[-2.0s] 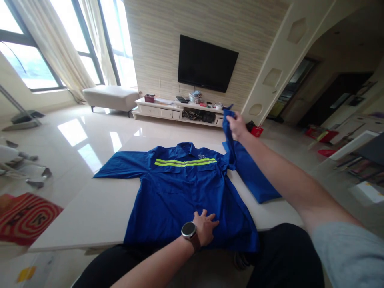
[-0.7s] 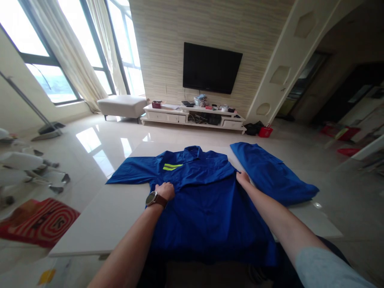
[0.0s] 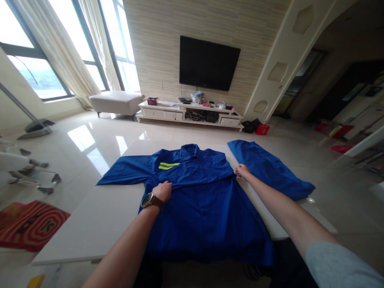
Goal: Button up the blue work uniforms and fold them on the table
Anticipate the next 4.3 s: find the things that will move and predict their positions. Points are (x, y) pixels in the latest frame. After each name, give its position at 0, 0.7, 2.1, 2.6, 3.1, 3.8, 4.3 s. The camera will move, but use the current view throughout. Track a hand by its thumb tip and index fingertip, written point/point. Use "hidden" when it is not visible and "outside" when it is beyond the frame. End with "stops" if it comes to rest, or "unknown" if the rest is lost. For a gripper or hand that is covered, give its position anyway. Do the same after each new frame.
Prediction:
left hand: (169, 192)/(172, 191) (169, 188)/(172, 188) (178, 191)/(171, 182) (125, 175)/(125, 176) unknown
right hand: (233, 166)/(234, 166) (235, 171)/(235, 170) (218, 171)/(214, 168) (231, 194)/(229, 196) (230, 195)/(229, 197) (229, 193)/(225, 183) (222, 186)/(219, 179)

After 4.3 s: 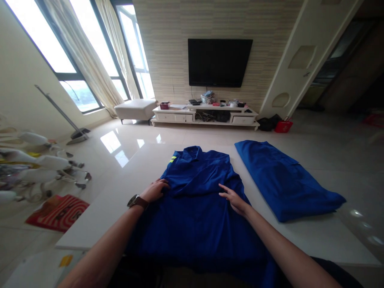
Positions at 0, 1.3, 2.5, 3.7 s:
left hand: (162, 195)/(171, 189) (159, 189)/(165, 187) (157, 176)/(157, 174) (174, 171)/(173, 161)

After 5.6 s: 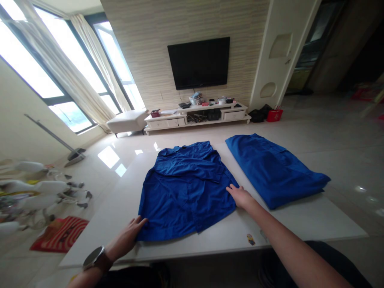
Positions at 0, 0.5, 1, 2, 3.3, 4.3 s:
blue work jacket with yellow reflective stripes: (186, 186) (181, 196) (178, 242) (193, 223) (240, 153) (273, 161)
left hand: (136, 240)/(149, 219) (116, 250)/(119, 244) (58, 246)/(82, 237) (148, 269)/(161, 229) (163, 118)/(169, 117) (181, 203)/(187, 202)
right hand: (236, 200)/(225, 190) (249, 203)/(240, 204) (293, 208)/(284, 202) (247, 248)/(230, 212) (357, 90)/(349, 88) (259, 185)/(263, 176)

